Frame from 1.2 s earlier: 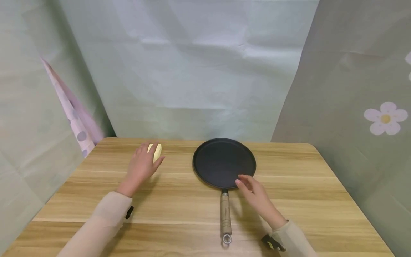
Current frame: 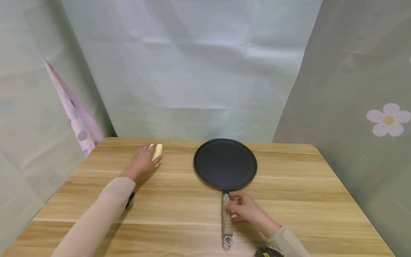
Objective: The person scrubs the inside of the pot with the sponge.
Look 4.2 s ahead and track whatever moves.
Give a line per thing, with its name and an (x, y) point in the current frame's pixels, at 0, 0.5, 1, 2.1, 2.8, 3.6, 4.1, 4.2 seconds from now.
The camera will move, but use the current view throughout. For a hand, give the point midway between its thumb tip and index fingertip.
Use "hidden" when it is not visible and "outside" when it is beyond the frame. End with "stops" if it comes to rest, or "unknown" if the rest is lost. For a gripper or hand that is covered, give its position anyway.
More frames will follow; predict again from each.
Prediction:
yellow sponge: (152, 154) (152, 154) (152, 154) (165, 149) (186, 148) (202, 150) (207, 150) (208, 150)
left hand: (151, 150) (152, 153) (151, 153) (161, 151) (181, 152) (197, 153) (203, 153) (203, 153)

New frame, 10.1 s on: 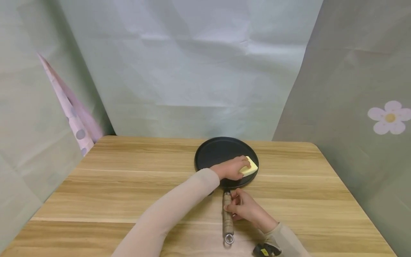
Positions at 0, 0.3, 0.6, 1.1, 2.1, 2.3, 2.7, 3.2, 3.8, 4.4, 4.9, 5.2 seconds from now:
yellow sponge: (247, 166) (248, 165) (248, 162) (247, 160) (245, 155) (244, 154) (242, 152) (235, 149) (230, 148) (227, 147) (223, 148) (220, 148)
left hand: (240, 172) (241, 170) (241, 167) (241, 164) (239, 157) (239, 156) (237, 154) (232, 150) (226, 149) (223, 148) (219, 148) (216, 149)

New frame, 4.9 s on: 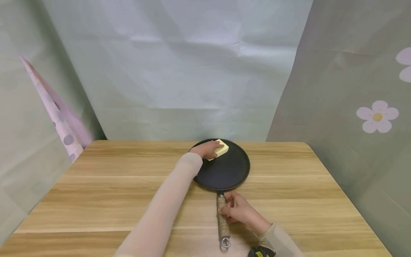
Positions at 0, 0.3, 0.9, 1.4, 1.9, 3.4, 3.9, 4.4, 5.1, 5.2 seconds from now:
yellow sponge: (218, 149) (215, 150) (207, 149) (207, 151) (206, 155) (208, 165) (210, 167) (213, 169) (219, 172) (218, 171)
left hand: (213, 150) (211, 151) (202, 151) (202, 153) (200, 158) (201, 170) (204, 172) (208, 175) (213, 174) (212, 172)

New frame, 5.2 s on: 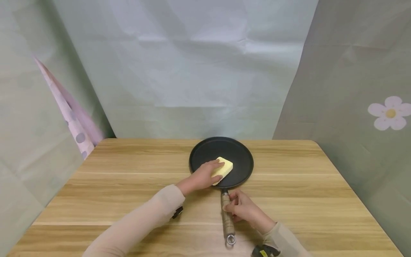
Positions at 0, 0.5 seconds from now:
yellow sponge: (222, 169) (207, 161)
left hand: (216, 170) (202, 162)

